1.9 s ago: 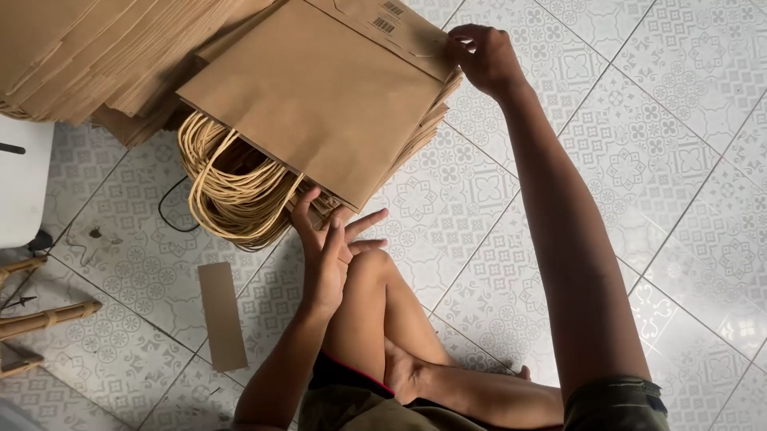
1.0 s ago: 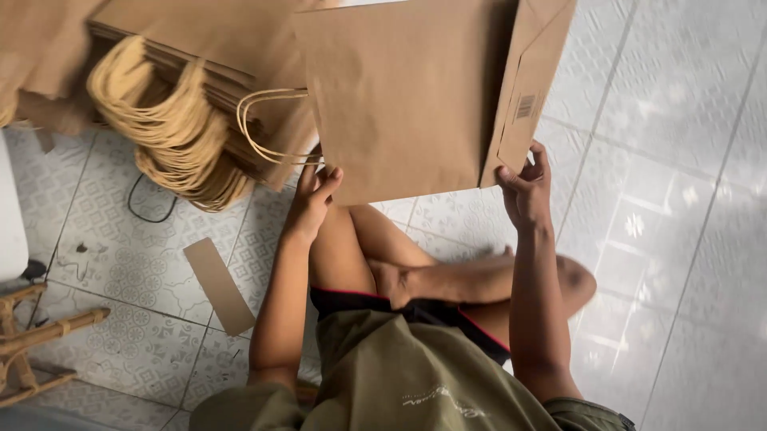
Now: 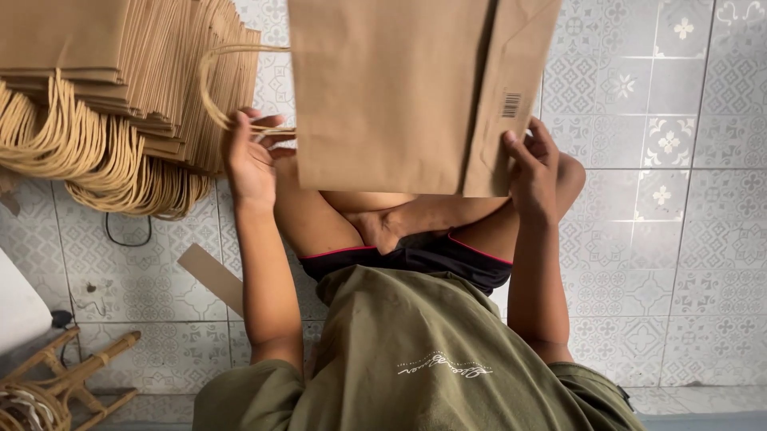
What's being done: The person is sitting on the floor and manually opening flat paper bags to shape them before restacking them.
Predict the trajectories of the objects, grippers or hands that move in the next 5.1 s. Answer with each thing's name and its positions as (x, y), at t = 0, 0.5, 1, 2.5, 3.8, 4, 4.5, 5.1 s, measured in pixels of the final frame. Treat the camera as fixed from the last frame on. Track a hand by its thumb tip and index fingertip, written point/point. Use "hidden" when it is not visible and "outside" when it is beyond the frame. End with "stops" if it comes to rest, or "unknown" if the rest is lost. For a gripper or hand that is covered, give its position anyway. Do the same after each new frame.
brown paper bag with handles: (413, 90) (415, 84) (434, 79) (426, 88) (429, 82) (429, 82) (431, 87) (439, 65)
left hand: (238, 115)/(254, 112) (207, 101)/(210, 99) (225, 60)/(229, 59) (206, 77)/(221, 54) (243, 73)/(237, 69) (246, 71)/(244, 65) (257, 68)/(257, 84) (276, 73)/(280, 69)
right hand: (510, 130)/(511, 112) (516, 136)/(523, 126) (525, 115)/(526, 98) (524, 104)/(529, 76) (534, 105)/(552, 70) (535, 102)/(550, 69) (534, 92)/(537, 68) (534, 94)/(544, 83)

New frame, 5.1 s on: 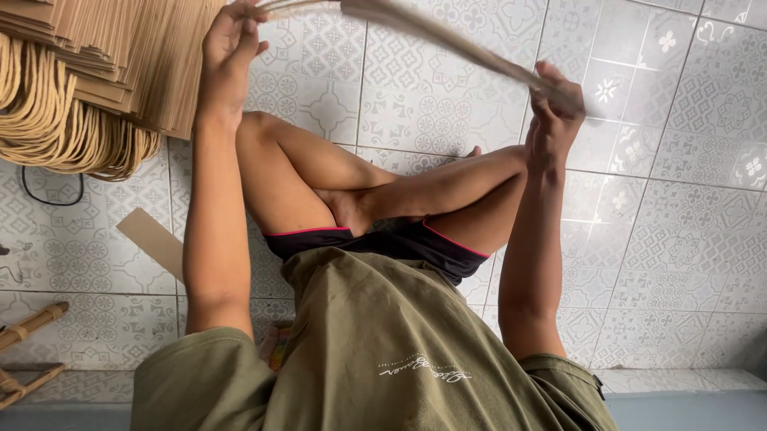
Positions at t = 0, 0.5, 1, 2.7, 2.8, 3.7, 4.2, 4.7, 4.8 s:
brown paper bag with handles: (458, 46) (416, 65) (410, 51) (307, 50) stops
brown paper bag with handles: hidden hidden hidden hidden outside (459, 60) (441, 80) (430, 96) (430, 98)
left hand: (254, 20)/(258, 15) (277, 41)/(297, 38) (351, 110)/(361, 79) outside outside (227, 23)/(245, 44) (228, 38)/outside (222, 33)/(201, 7) (221, 38)/(193, 12)
right hand: (536, 91)/(547, 80) (487, 84)/(490, 84) (452, 106)/(447, 76) unknown

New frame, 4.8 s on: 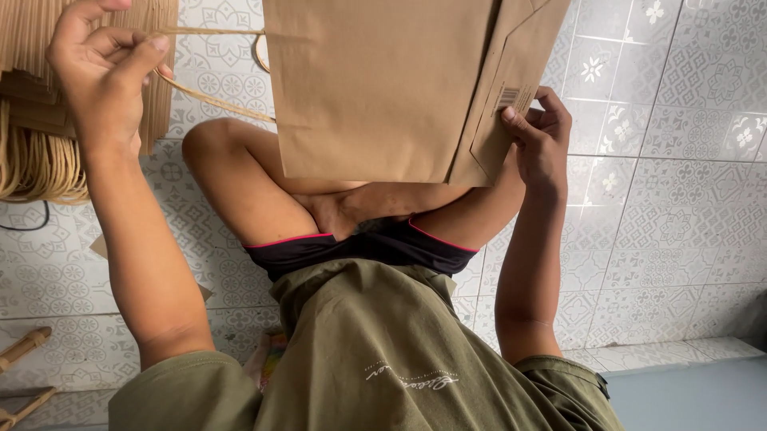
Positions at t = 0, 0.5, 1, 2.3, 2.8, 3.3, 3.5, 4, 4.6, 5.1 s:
brown paper bag with handles: (405, 86) (402, 97) (398, 93) (396, 86) (403, 86) (353, 142) (346, 63) (355, 98) (376, 91) (388, 90)
left hand: (164, 40)/(127, 13) (160, 67)/(123, 32) (162, 48)/(113, 4) (151, 38)/(127, 15) (160, 56)/(109, 1) (416, 105)/(414, 67) (421, 142)/(424, 103) (372, 117)/(337, 56) (292, 96)/(295, 53) (310, 93)/(320, 45)
right hand: (505, 111)/(514, 101) (495, 116)/(511, 108) (493, 110)/(504, 106) (498, 99)/(531, 80) (503, 95)/(536, 55) (405, 128)/(398, 92) (376, 109)/(372, 102) (377, 111)/(385, 136) (446, 102)/(452, 140) (445, 104)/(446, 133)

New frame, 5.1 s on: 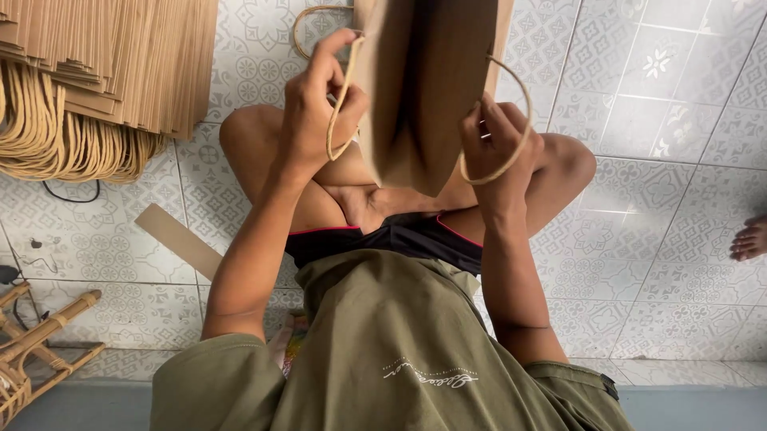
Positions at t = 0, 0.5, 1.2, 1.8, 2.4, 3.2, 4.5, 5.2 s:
brown paper bag with handles: (425, 90) (434, 91) (452, 87) (411, 77) (395, 64) (501, 6) (429, 33) (432, 35)
left hand: (344, 89)/(357, 41) (418, 92)/(423, 66) (351, 72)/outside (374, 59)/(390, 40) (365, 30)/(374, 14) outside (305, 26)/(290, 0) (297, 22)/(294, 9)
right hand: (486, 105)/(484, 137) (417, 89)/(443, 88) (539, 96)/(551, 115) (497, 120)/(479, 61) (527, 42)/(546, 16) (591, 3)/(610, 44) (467, 66)/(505, 28) (462, 66)/(500, 32)

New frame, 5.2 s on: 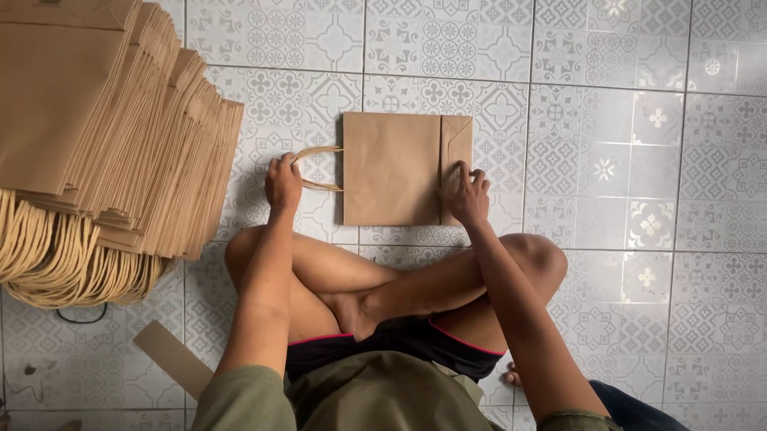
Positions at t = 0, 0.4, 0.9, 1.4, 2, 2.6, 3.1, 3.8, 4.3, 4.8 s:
brown paper bag with handles: (50, 96) (50, 96) (50, 96) (50, 96) (35, 103) (222, 36) (421, 154) (444, 168) (436, 164) (424, 167)
left hand: (295, 166)/(293, 157) (298, 165)/(294, 157) (296, 158)/(283, 147) outside outside (83, 216)/(21, 190) (234, 169)/(230, 168) (267, 167)/(250, 135) (261, 154)/(238, 123) (253, 150)/(251, 144)
right hand: (434, 191)/(462, 163) (434, 187)/(461, 163) (435, 181)/(458, 156) (227, 9)/(221, 6) outside (399, 8)/outside (527, 199)/(541, 168) (519, 179)/(519, 173) (509, 180)/(509, 169) (510, 184)/(509, 170)

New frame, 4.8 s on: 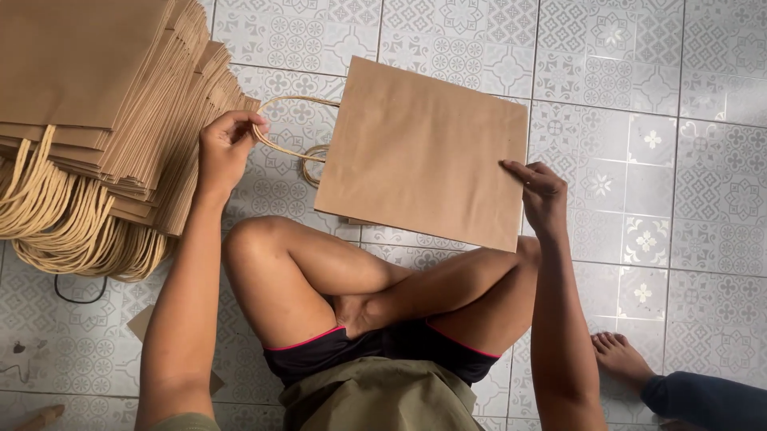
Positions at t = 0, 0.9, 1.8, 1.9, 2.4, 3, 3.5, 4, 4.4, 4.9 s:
brown paper bag with handles: (425, 156) (424, 162) (421, 150) (420, 149) (429, 153) (414, 152) (430, 145) (431, 147) (432, 147) (406, 151)
left hand: (266, 128)/(264, 121) (249, 132)/(250, 138) (412, 173)/(415, 169) (419, 180)/(420, 178) (359, 168)/(389, 122) (379, 154)/(379, 137) (394, 159)/(391, 171) (355, 143)/(368, 98) (378, 154)/(395, 136) (342, 133)/(353, 132)
right hand: (507, 177)/(506, 162) (509, 181)/(529, 175) (404, 172)/(438, 141) (405, 178)/(437, 143) (438, 169)/(437, 148) (435, 172)/(432, 154) (451, 171)/(460, 179) (492, 171)/(504, 185) (436, 175)/(436, 147) (469, 165)/(462, 160)

